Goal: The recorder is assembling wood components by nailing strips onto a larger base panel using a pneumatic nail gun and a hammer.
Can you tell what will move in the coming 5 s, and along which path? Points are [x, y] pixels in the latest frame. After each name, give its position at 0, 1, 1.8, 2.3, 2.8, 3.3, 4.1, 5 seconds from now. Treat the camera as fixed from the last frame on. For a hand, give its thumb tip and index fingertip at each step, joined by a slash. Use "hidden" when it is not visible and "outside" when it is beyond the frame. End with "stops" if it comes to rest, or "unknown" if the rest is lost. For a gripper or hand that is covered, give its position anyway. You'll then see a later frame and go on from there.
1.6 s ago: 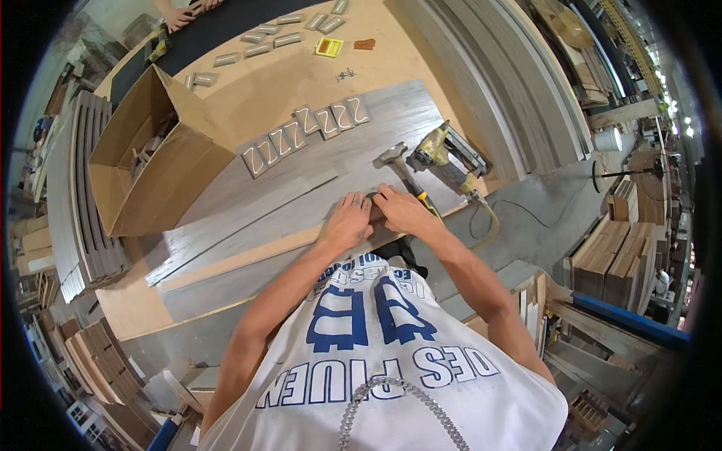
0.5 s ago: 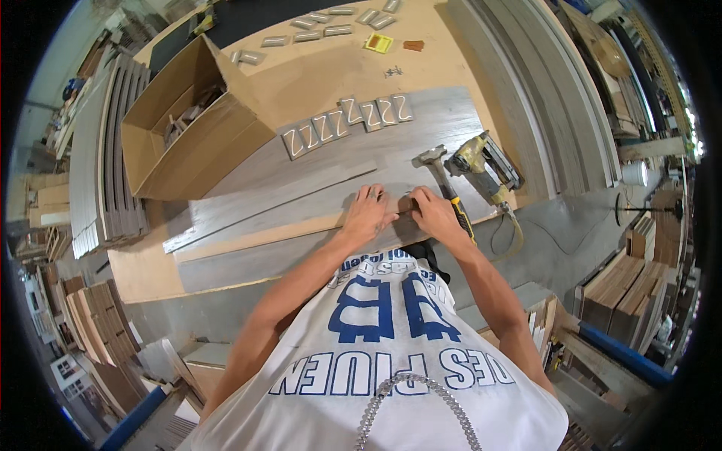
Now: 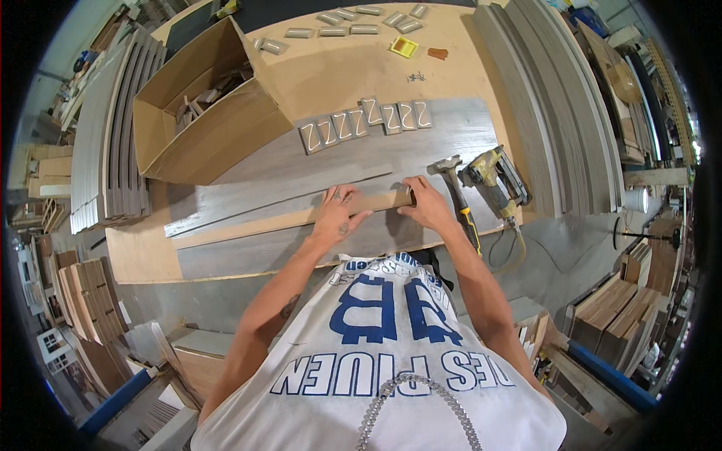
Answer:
long tan and gray wood strip: [288, 219] [285, 224] [285, 224] [285, 224] [285, 224] [285, 224] [281, 226] [195, 278]
long tan and gray wood strip: [276, 200] [281, 207] [285, 204] [277, 207] [283, 204] [281, 205] [279, 208] [196, 256]
hammer with yellow and black handle: [460, 203] [460, 203] [460, 203] [460, 203] [460, 203] [460, 203] [460, 203] [480, 187]
left hand: [365, 214]/[359, 192] [358, 192]/[351, 184] [359, 191]/[353, 181] [339, 209]/[329, 190] [339, 185]/[335, 179] [332, 201]/[326, 182] [322, 236]/[326, 238] [218, 262]/[204, 242]
right hand: [404, 206]/[407, 181] [385, 188]/[390, 172] [401, 177]/[406, 166] [465, 212]/[462, 221] [402, 166]/[416, 175] [400, 186]/[395, 159] [394, 220]/[379, 181] [476, 200]/[486, 191]

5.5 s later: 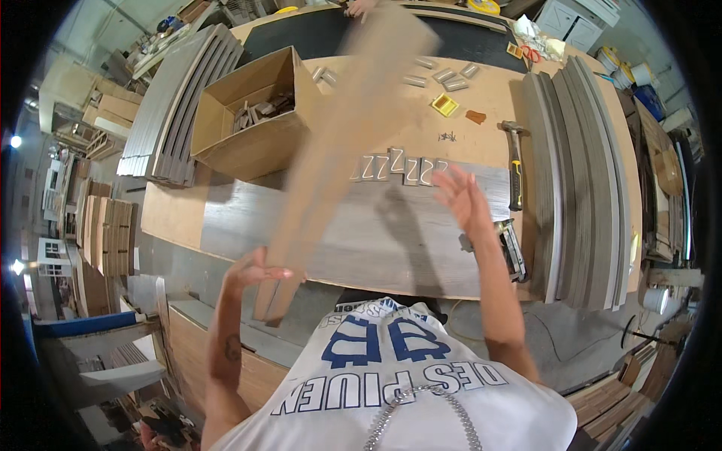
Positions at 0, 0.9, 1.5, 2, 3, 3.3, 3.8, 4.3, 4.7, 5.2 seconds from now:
long tan and gray wood strip: [320, 152] [321, 206] [330, 208] stops
long tan and gray wood strip: [344, 161] [314, 228] [320, 230] [319, 231] [322, 241] stops
small gray block with glue zigzag: [440, 170] [440, 170] [440, 170] [440, 170] [425, 266] [425, 264] [424, 262] [424, 264] stops
left hand: [286, 269]/[293, 254] [368, 234]/[369, 217] [374, 241]/[372, 220] [385, 254]/[386, 234] [383, 266]/[390, 244] [383, 265]/[390, 245] [380, 264]/[388, 246] [381, 266]/[388, 248] [382, 266]/[388, 245] [400, 271]/[412, 242]
right hand: [468, 176]/[453, 169] [436, 230]/[450, 224] [439, 190]/[459, 174] [445, 187]/[467, 174] [419, 275]/[438, 248] [417, 273]/[434, 241] [417, 273]/[434, 238] [415, 275]/[428, 237] [418, 269]/[418, 236] [410, 276]/[439, 252]

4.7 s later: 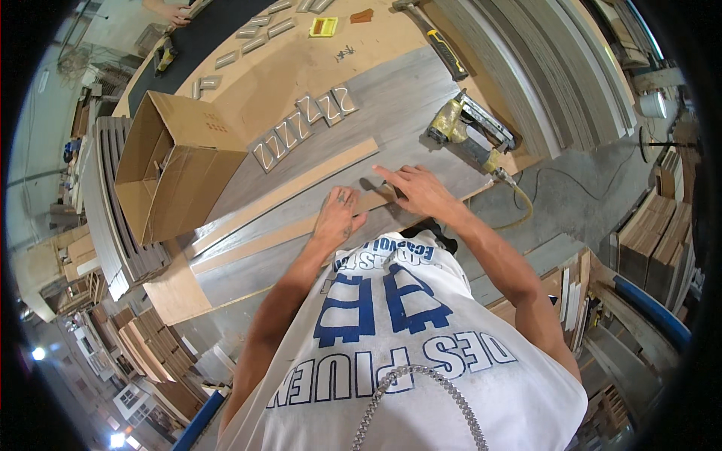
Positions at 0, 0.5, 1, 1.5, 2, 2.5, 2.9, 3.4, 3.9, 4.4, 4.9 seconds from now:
yellow pneumatic nail gun: [470, 132] [470, 132] [470, 132] [470, 132] [470, 132] [469, 126] [471, 124] [469, 169] [436, 208] stops
left hand: [364, 215]/[357, 191] [385, 209]/[378, 174] [380, 209]/[375, 173] [379, 208]/[376, 175] [380, 208]/[376, 176] [393, 208]/[383, 173] [402, 204]/[391, 168] [401, 205]/[390, 169] stops
right hand: [401, 197]/[377, 166] [396, 210]/[411, 168] [391, 207]/[404, 180] [393, 206]/[404, 179] [389, 209]/[401, 180] [456, 146]/[475, 113] [463, 149]/[481, 118] [467, 185]/[475, 171] [435, 228]/[446, 224] stops

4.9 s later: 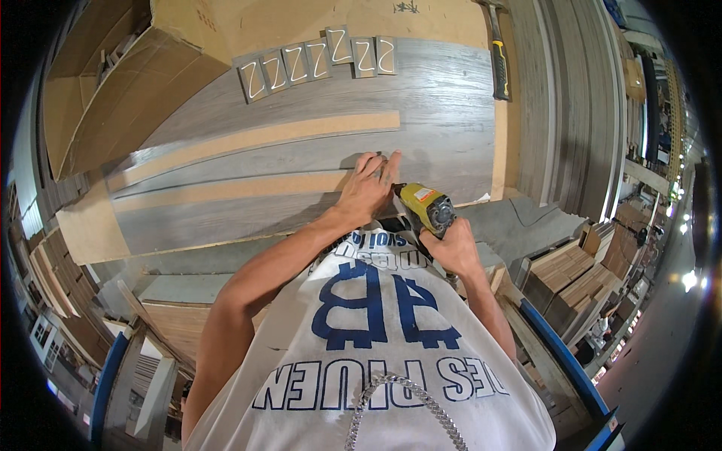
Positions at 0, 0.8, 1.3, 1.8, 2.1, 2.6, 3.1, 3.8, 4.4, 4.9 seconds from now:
long tan and gray wood strip: [254, 185] [251, 186] [252, 185] [250, 186] [249, 187] [250, 187] [250, 188] [251, 184] [230, 185] [226, 190]
yellow pneumatic nail gun: [426, 210] [429, 198] [442, 208] [413, 212] [396, 214] [393, 213] [398, 201] [452, 163] [474, 168] [474, 168]
small gray block with glue zigzag: hidden hidden hidden hidden hidden hidden hidden [402, 178] [380, 170] [365, 180]
left hand: [383, 191]/[395, 152] [391, 194]/[398, 155] [362, 194]/[362, 165] [359, 196]/[358, 165] [357, 196]/[358, 166] [357, 196]/[361, 164] [358, 199]/[361, 166] [348, 192]/[346, 161] [363, 185]/[369, 154] [354, 191]/[352, 167]
right hand: [426, 232]/[434, 230] [425, 218]/[431, 213] [438, 225]/[446, 220] [413, 236]/[421, 220] [399, 237]/[409, 218] [396, 237]/[409, 214] [398, 223]/[406, 211] [443, 193]/[462, 170] [397, 178]/[384, 156] [377, 175]/[381, 157]

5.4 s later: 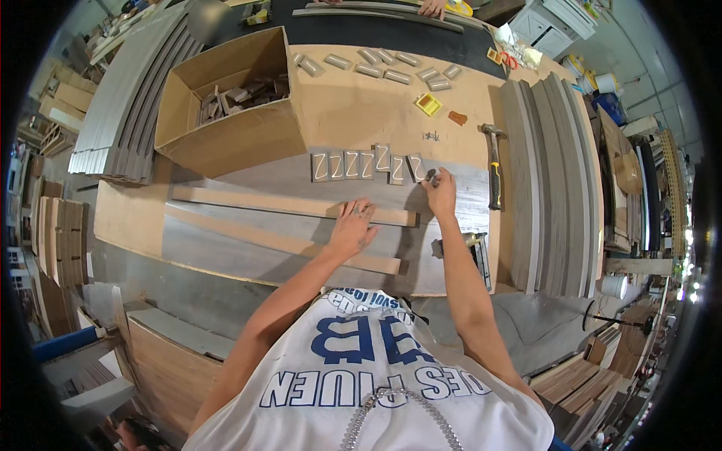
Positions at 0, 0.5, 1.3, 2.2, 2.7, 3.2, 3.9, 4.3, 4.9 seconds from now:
long tan and gray wood strip: [293, 205] [295, 212] [301, 222] stops
yellow pneumatic nail gun: [472, 257] [472, 257] [472, 257] [472, 257] [472, 257] [472, 257] [472, 257] [466, 258] [431, 260]
small gray block with glue zigzag: [417, 168] [431, 192] [411, 242] [407, 240] [406, 240] [405, 252] [408, 252] hidden hidden
left hand: [376, 229]/[374, 207] [377, 236]/[378, 215] [368, 247]/[373, 226] [368, 247]/[373, 225] [387, 252]/[398, 219] [390, 251]/[401, 221] [390, 253]/[402, 224] stops
right hand: [422, 184]/[439, 168] [430, 207]/[442, 201] [402, 253]/[407, 234] [402, 253]/[404, 234] [402, 254]/[406, 236] [387, 257]/[398, 243] [396, 259]/[405, 247] [457, 270]/[477, 260] [422, 270]/[425, 276]

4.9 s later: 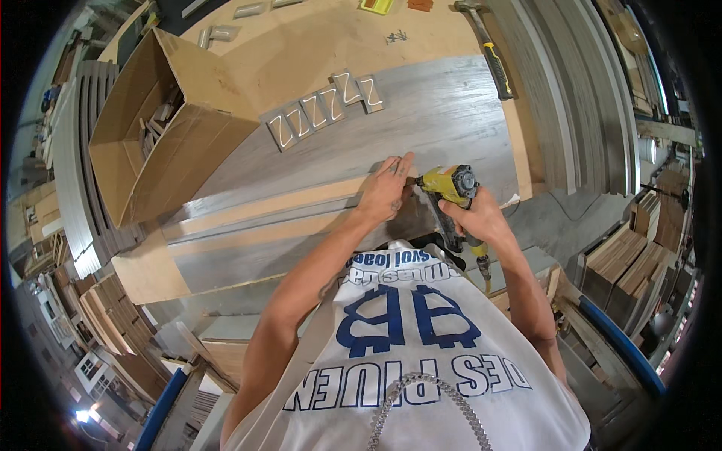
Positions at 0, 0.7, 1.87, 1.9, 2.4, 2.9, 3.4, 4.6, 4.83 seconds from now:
long tan and gray wood strip: [291, 201] [289, 202] [287, 201] [287, 202] [287, 203] [288, 203] [286, 202] [242, 227] [239, 228]
long tan and gray wood strip: [291, 228] [291, 228] [291, 228] [291, 228] [291, 228] [291, 228] [291, 228] [243, 241] [240, 242]
yellow pneumatic nail gun: [450, 192] [448, 179] [427, 201] [427, 201] [426, 200] [427, 187] [456, 170] [470, 170] [470, 170]
left hand: [405, 190]/[409, 153] [408, 189]/[409, 151] [392, 195]/[387, 169] [392, 195]/[387, 169] [393, 194]/[389, 168] [398, 195]/[391, 169] [379, 190]/[365, 166] [301, 204]/[316, 209] [300, 209]/[309, 206]
right hand: [443, 205]/[450, 207] [441, 191]/[449, 197] [424, 215]/[435, 214] [423, 215]/[436, 214] [422, 216]/[434, 216] [421, 202]/[435, 202] [449, 186]/[463, 172] [374, 212]/[353, 198] [370, 218]/[350, 199]

